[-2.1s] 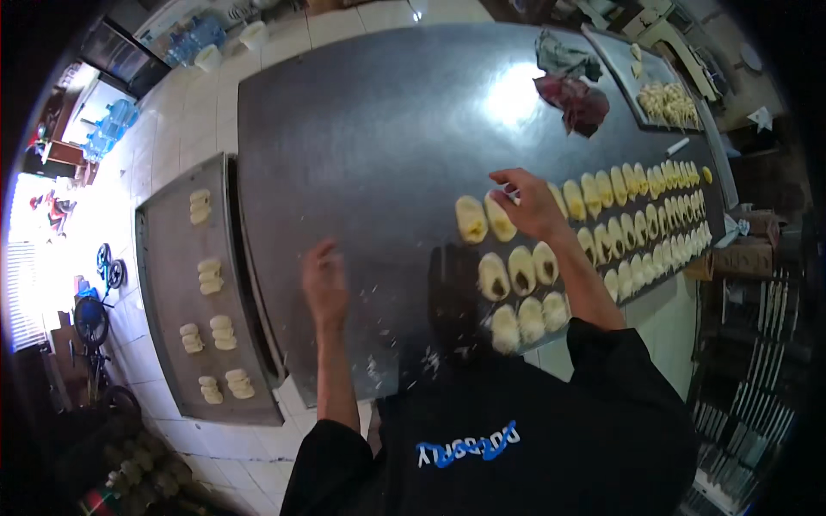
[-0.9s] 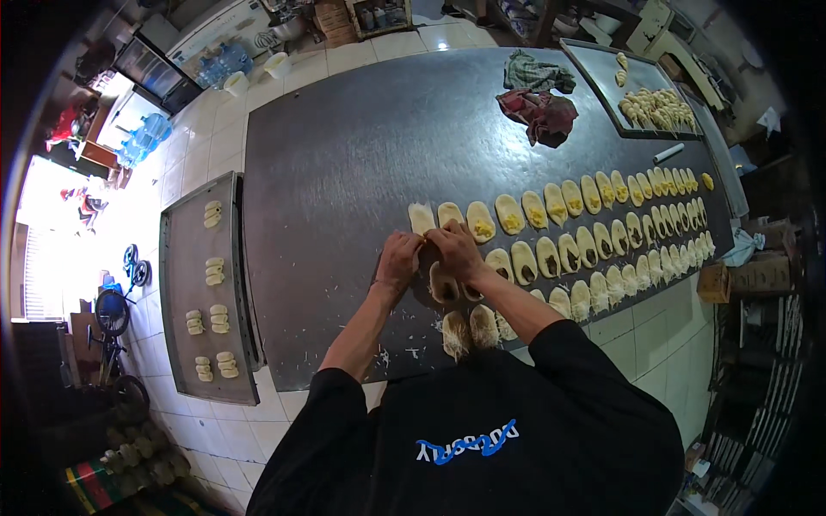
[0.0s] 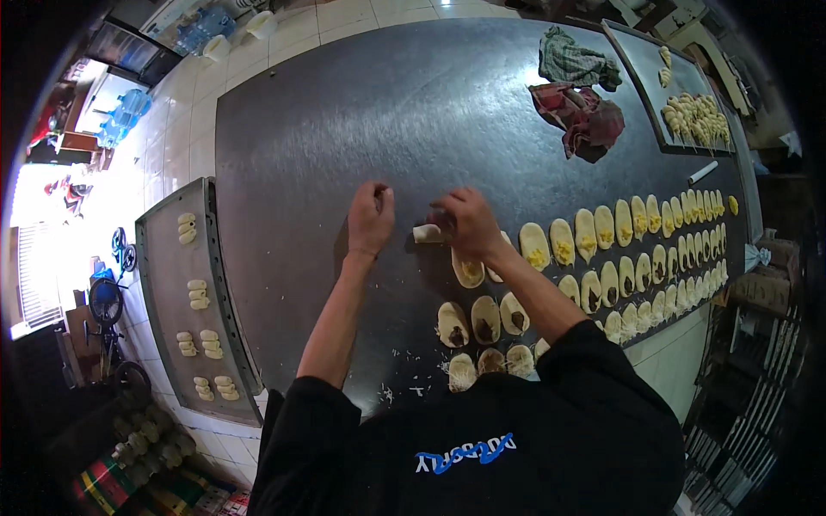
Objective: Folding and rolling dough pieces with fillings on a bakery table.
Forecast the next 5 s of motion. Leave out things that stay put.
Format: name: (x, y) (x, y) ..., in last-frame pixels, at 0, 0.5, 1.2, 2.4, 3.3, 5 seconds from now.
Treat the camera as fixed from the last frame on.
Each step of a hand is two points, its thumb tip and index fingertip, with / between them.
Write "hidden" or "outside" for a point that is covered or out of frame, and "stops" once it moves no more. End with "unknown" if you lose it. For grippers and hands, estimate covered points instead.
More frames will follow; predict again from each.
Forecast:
dough piece with yellow filling: (427, 233) (414, 235) (424, 243) (424, 243) (424, 243) (423, 254)
dough piece with chocolate filling: (452, 324) (452, 324) (452, 324) (455, 334) (450, 304) (424, 268)
left hand: (390, 193)/(386, 192) (386, 253)/(376, 239) (424, 266)/(401, 232) (455, 349)/(450, 344) (440, 285)/(438, 282) (421, 267)/(420, 240)
right hand: (436, 219)/(435, 211) (419, 247)/(407, 224) (450, 256)/(453, 226) (472, 353)/(476, 348) (465, 305)/(462, 292) (438, 264)/(428, 234)

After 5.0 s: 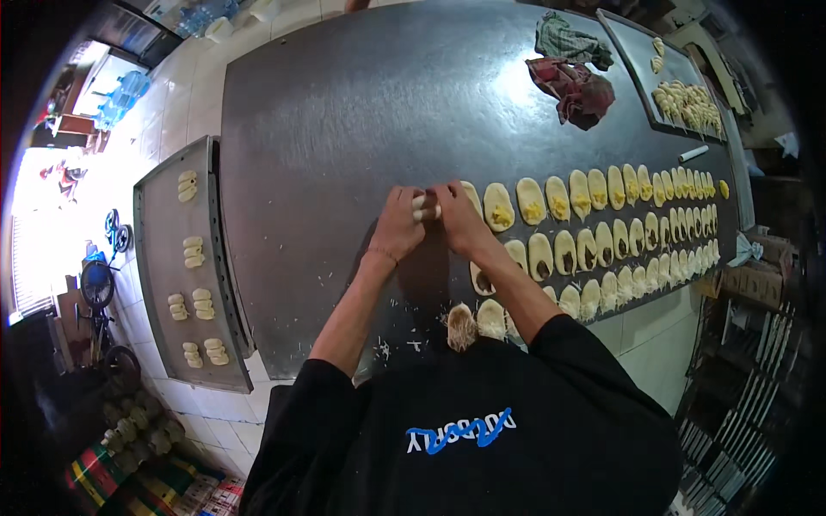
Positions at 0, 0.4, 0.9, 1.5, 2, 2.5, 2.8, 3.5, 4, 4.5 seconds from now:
dough piece with yellow filling: (423, 201) (423, 233) stops
dough piece with chocolate filling: (425, 214) (426, 247) stops
dough piece with grated cheese: (461, 326) (463, 319) (465, 310) (462, 301) (460, 294) (454, 296) (453, 303) (450, 283) (424, 298) (432, 299)
left hand: (420, 220)/(420, 192) (452, 301)/(410, 254) (446, 302)/(442, 285) (464, 329)/(460, 324) (459, 317)/(452, 307) (455, 297)/(442, 280) (452, 313)/(448, 301) (441, 260)/(433, 256) (425, 304)/(420, 272) (431, 308)/(407, 282)
right hand: (437, 217)/(428, 186) (472, 294)/(506, 250) (475, 290)/(484, 273) (473, 333)/(473, 326) (471, 324)/(471, 315) (471, 320)/(465, 309) (473, 315)/(466, 303) (465, 285)/(461, 276) (436, 305)/(426, 284) (448, 308)/(448, 294)

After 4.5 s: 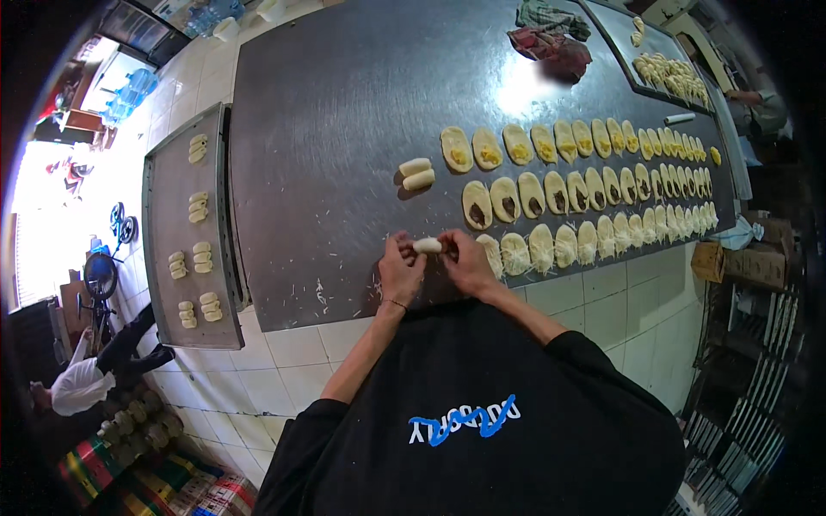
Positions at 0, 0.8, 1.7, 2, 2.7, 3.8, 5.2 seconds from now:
dough piece with yellow filling: (414, 166) (402, 177) (392, 195) stops
dough piece with chocolate filling: (418, 179) (403, 190) (389, 207) stops
dough piece with grated cheese: (427, 245) (403, 215) (403, 221) (370, 222) (380, 226) stops
dough piece with yellow filling: (456, 148) (456, 148) (456, 148) (456, 148) (452, 152) (454, 131) (448, 135)
left hand: (426, 253)/(402, 228) (406, 204)/(394, 214) (377, 218)/(375, 220) (361, 221)/(356, 230) (428, 130)/(411, 113) (444, 134)/(438, 132) (446, 169)/(424, 143)
right hand: (443, 251)/(442, 236) (404, 186)/(405, 189) (424, 171)/(424, 168) (376, 206)/(378, 198) (453, 120)/(458, 100) (465, 144)/(463, 135) (468, 162)/(475, 134)

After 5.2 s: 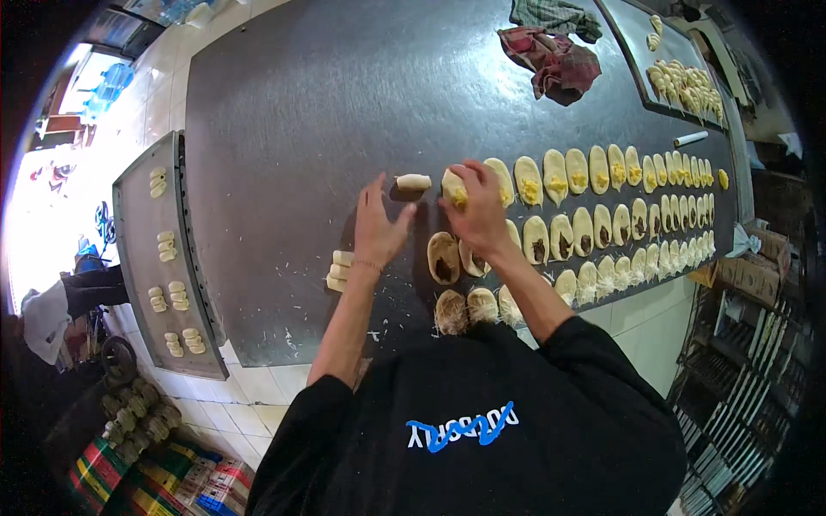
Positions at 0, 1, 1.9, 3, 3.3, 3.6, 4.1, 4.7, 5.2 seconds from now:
dough piece with yellow filling: (413, 183) (413, 183) (413, 183) (413, 183) (413, 183) (413, 178) (418, 222) stops
dough piece with chocolate filling: (443, 258) (442, 245) (445, 245) (423, 252) (419, 232) (413, 193) (421, 237) stops
left hand: (414, 210)/(390, 178) (434, 256)/(433, 248) (432, 242)/(422, 241) (412, 258)/(418, 217) (412, 240)/(395, 200) (403, 196)/(402, 162) (439, 288)/(394, 244) (443, 309)/(439, 301) (453, 329)/(447, 328)
right hand: (439, 204)/(449, 171) (455, 266)/(459, 258) (458, 256)/(453, 244) (436, 254)/(428, 221) (433, 235)/(434, 207) (430, 190)/(429, 162) (457, 281)/(488, 237) (469, 301)/(471, 287) (467, 326)/(467, 321)

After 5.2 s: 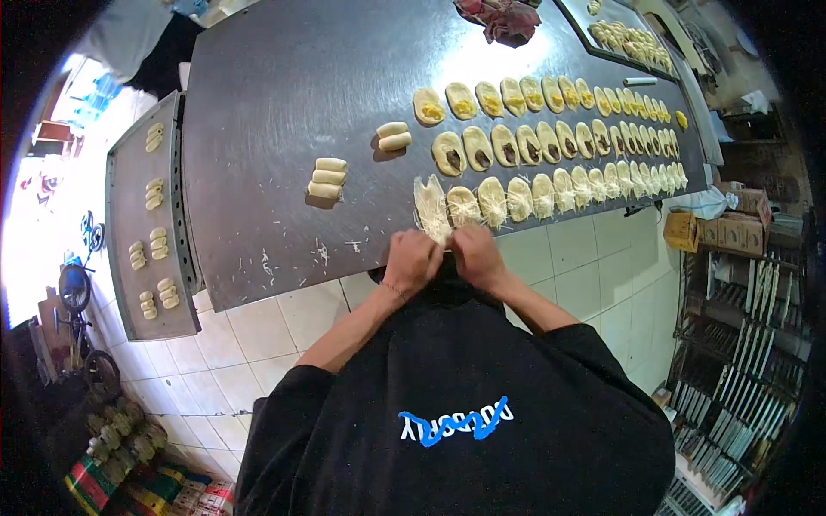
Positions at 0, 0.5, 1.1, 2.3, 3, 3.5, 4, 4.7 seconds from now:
dough piece with yellow filling: (330, 165) (330, 165) (330, 165) (330, 165) (147, 210) (141, 202) (132, 203) (132, 203)
dough piece with chocolate filling: (328, 178) (328, 178) (328, 178) (328, 178) (152, 217) (144, 210) (132, 210) (132, 210)
dough piece with grated cheese: (324, 191) (324, 191) (324, 191) (324, 191) (156, 224) (146, 216) (133, 218) (133, 218)
dough piece with yellow filling: (391, 129) (391, 129) (391, 129) (391, 129) (391, 129) (391, 129) (391, 129) (333, 174)
dough piece with chocolate filling: (395, 142) (395, 142) (395, 142) (395, 142) (395, 142) (395, 142) (395, 142) (330, 188)
dough piece with grated cheese: (432, 212) (430, 200) (421, 190) (398, 156) hidden hidden (303, 187) (326, 199)
left hand: (438, 250)/(431, 249) (423, 208)/(416, 203) (380, 109)/(379, 102) (393, 184)/(368, 165) (149, 220)/(160, 220) (146, 206)/(148, 215) (128, 204)/(124, 199) (331, 193)/(322, 206)
right hand: (451, 244)/(450, 239) (448, 209)/(440, 201) (427, 187)/(423, 176) (412, 144)/(411, 118) (156, 197)/(162, 196) (147, 198)/(149, 193) (258, 222)/(262, 215) (341, 174)/(346, 165)

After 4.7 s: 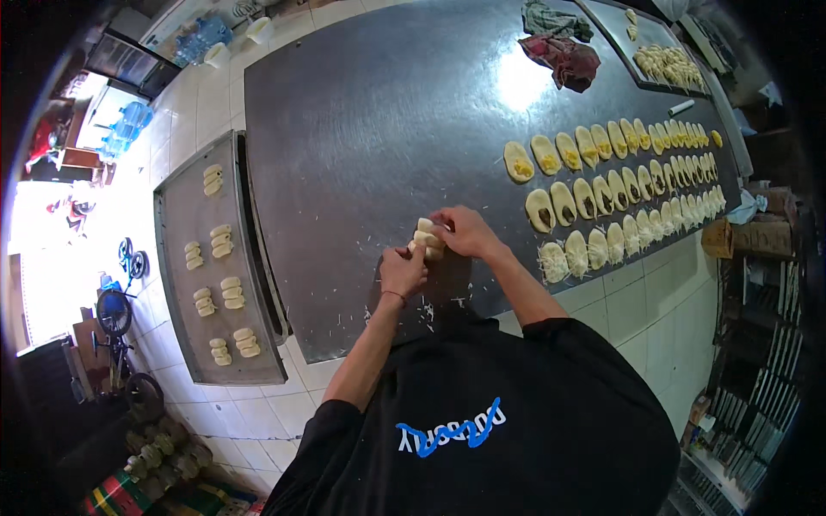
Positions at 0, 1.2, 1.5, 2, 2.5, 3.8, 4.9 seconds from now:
dough piece with yellow filling: (430, 227) (199, 183) (199, 182) (185, 186) stops
dough piece with chocolate filling: (427, 240) (202, 190) (204, 189) (186, 193) stops
dough piece with grated cheese: (425, 252) (195, 200) (201, 197) (186, 201) stops
dough piece with yellow filling: (519, 161) (519, 161) (519, 161) (519, 161) (519, 161) (512, 157) (508, 144)
left hand: (422, 241)/(409, 252) (193, 195)/(198, 200) (196, 193)/(202, 201) (167, 207)/(161, 199) (351, 224)/(358, 213) (500, 184)/(495, 174) (490, 134)/(487, 133)
right hand: (435, 225)/(437, 214) (195, 182)/(202, 179) (200, 178)/(202, 177) (221, 200)/(216, 193) (382, 278)/(388, 280) (525, 175)/(522, 168) (514, 144)/(511, 135)

